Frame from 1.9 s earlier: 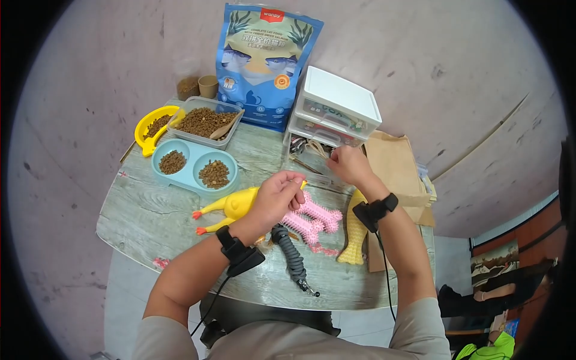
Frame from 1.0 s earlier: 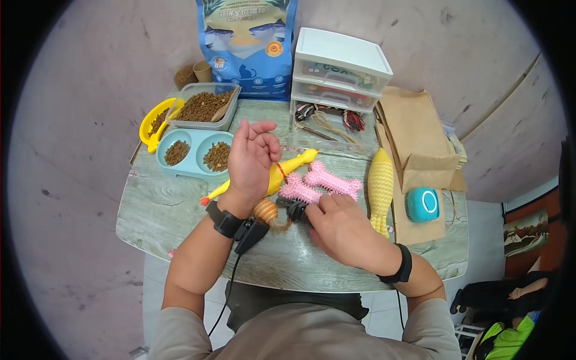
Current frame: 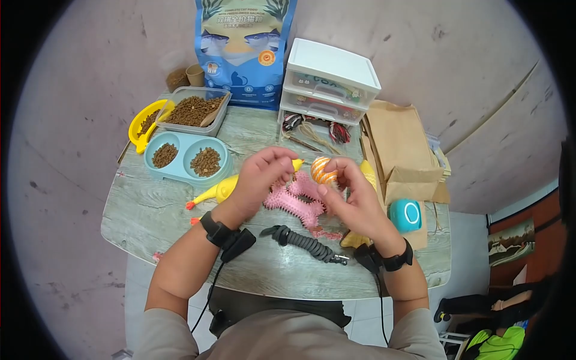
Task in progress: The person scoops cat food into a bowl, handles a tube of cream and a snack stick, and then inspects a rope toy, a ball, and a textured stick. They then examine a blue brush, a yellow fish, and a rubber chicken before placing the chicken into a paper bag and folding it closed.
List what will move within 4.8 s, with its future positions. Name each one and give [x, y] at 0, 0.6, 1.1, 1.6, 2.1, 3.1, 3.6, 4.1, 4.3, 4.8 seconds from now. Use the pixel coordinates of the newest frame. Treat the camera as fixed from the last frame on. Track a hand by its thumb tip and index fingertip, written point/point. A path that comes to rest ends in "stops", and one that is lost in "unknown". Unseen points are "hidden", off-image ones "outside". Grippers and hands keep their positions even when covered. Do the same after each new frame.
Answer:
orange and white striped ball toy: [323, 170] [306, 173] [307, 181] [305, 180] [313, 179] [314, 179] [312, 174] [313, 175] [318, 172] [331, 144]
left hand: [281, 156]/[293, 154] [306, 186]/[309, 161] [311, 199]/[311, 166] [310, 199]/[311, 169] [311, 198]/[311, 167] [309, 195]/[310, 171] [306, 185]/[306, 167] [304, 180]/[306, 169] [299, 174]/[305, 166] [292, 165]/[303, 161]
right hand: [319, 194]/[322, 173] [313, 196]/[315, 181] [314, 192]/[319, 171] [319, 188]/[323, 175] [319, 180]/[318, 168] [313, 185]/[312, 171] [314, 185]/[314, 167] [313, 187]/[314, 167] [317, 183]/[320, 165] [331, 142]/[338, 133]

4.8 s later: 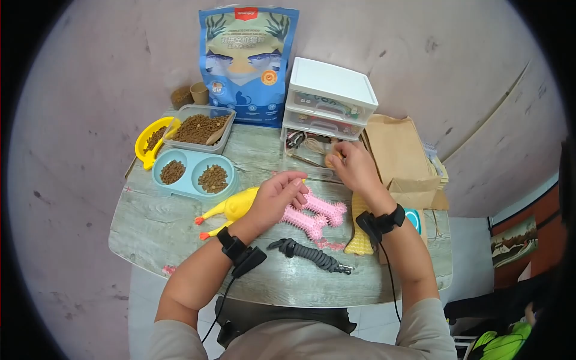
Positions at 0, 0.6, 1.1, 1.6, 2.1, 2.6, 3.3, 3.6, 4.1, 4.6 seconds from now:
orange and white striped ball toy: [332, 159] [329, 154] [329, 154] [317, 140] stops
coiled gray rope leash: [310, 255] [310, 255] [310, 255] [310, 255] [310, 255] [305, 252] [316, 211] [315, 211] [307, 198] [308, 195]
left hand: [297, 181]/[306, 177] [297, 181]/[307, 178] [296, 180]/[307, 180] [298, 181]/[307, 182] [297, 181]/[308, 183] [297, 181]/[307, 181] [301, 195]/[305, 181] [301, 193]/[307, 182] [293, 178]/[301, 176] [299, 184]/[304, 177]
right hand: [332, 157]/[338, 149] [335, 185]/[336, 172] [340, 173]/[339, 166] [322, 155]/[316, 148] [324, 172]/[322, 158] [315, 262]/[322, 250] [324, 215]/[316, 227] [322, 215]/[315, 227] [322, 217]/[313, 204] [323, 216]/[316, 202]

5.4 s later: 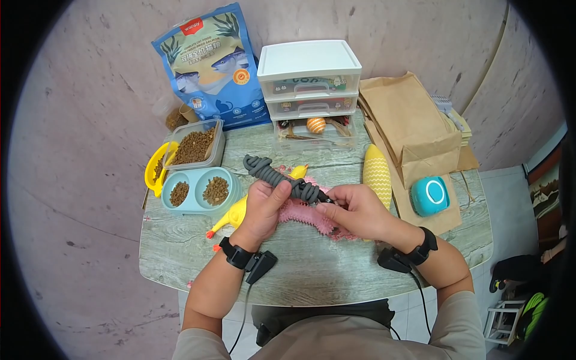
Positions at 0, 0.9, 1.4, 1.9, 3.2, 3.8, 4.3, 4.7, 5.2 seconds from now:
coiled gray rope leash: [286, 182] [289, 183] [292, 183] [292, 183] [299, 188] [299, 130] [280, 137] [280, 137] hidden
left hand: [287, 183]/[298, 178] [286, 185]/[299, 176] [284, 188]/[297, 181] [283, 188]/[294, 179] [293, 189]/[297, 174] [279, 172]/[292, 164] [280, 173]/[294, 166] stops
right hand: [320, 209]/[321, 213] [323, 204]/[328, 190] [328, 206]/[337, 191] [330, 206]/[335, 191] [321, 212]/[322, 184] [329, 131]/[323, 115] [335, 145]/[335, 139] [312, 162]/[310, 150] [320, 156]/[316, 137]

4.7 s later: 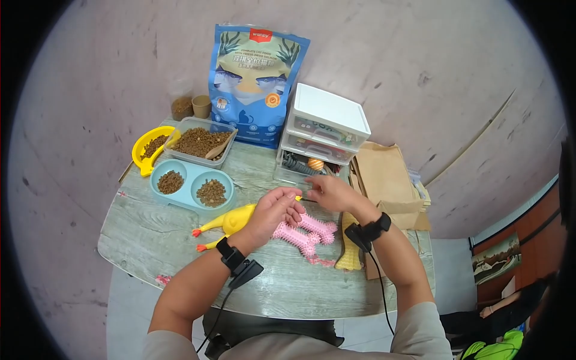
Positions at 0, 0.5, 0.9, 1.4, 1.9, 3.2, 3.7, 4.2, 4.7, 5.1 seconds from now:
pink spiky bone toy: [295, 238] [295, 238] [295, 238] [295, 238] [293, 235] [302, 214] [326, 150] [314, 87] [317, 96] [317, 96]
pink spiky bone toy: [317, 226] [317, 226] [317, 226] [317, 226] [317, 226] [317, 226] [317, 226] [317, 226] [305, 223] [318, 214]
right hand: [311, 194]/[309, 184] [319, 191]/[318, 175] [379, 233]/[383, 216] [386, 252]/[397, 231] [310, 252]/[316, 232] [314, 243]/[318, 206] [333, 179]/[337, 159] [301, 94]/[316, 95] [316, 237]/[322, 219] [319, 230]/[325, 219]

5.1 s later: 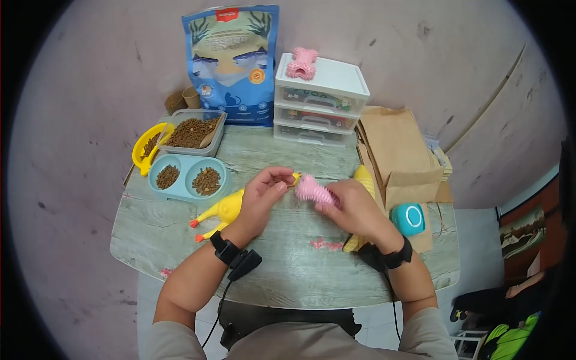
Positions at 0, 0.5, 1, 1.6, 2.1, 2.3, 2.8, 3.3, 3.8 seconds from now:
pink spiky bone toy: [317, 193] [310, 206] [309, 203] [299, 189] [352, 78] [336, 56] [325, 62] [329, 61] [322, 62]
left hand: [283, 184]/[292, 173] [300, 199]/[299, 175] [309, 217]/[308, 192] [277, 173]/[282, 168] [274, 173]/[293, 174] [280, 176]/[298, 181] [283, 177]/[301, 184] unknown
right hand: [319, 211]/[326, 197] [311, 216]/[308, 213] [310, 220]/[303, 199] [315, 214]/[308, 180] [361, 107]/[367, 83] [340, 72]/[340, 54] [326, 78]/[330, 64] [331, 76]/[329, 61] [325, 77]/[323, 62]

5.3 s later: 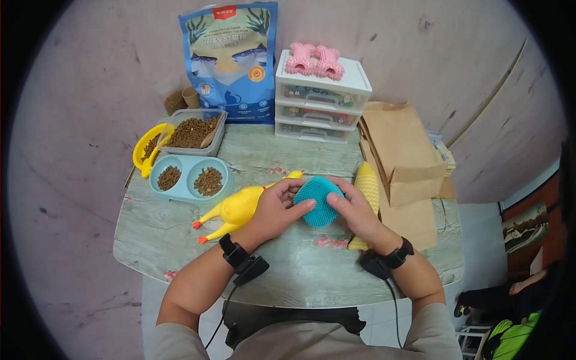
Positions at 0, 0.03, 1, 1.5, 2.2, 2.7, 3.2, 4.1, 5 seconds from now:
teal silicone pet brush: [319, 201] [319, 203] [321, 208] [316, 209] [323, 198] [306, 200] [307, 209] [303, 212] [292, 220]
left hand: [311, 205]/[309, 184] [312, 206]/[309, 184] [311, 202]/[313, 189] [308, 204]/[308, 185] [315, 205]/[307, 176] [303, 198]/[311, 183] [304, 195]/[316, 186] [317, 216]/[315, 188] [287, 207]/[320, 193]
right hand: [330, 194]/[320, 180] [327, 198]/[320, 182] [338, 196]/[326, 187] [329, 209]/[324, 184] [326, 210]/[338, 177] [320, 228]/[330, 190] [321, 223]/[331, 192] [320, 230]/[333, 221] [361, 208]/[354, 222]

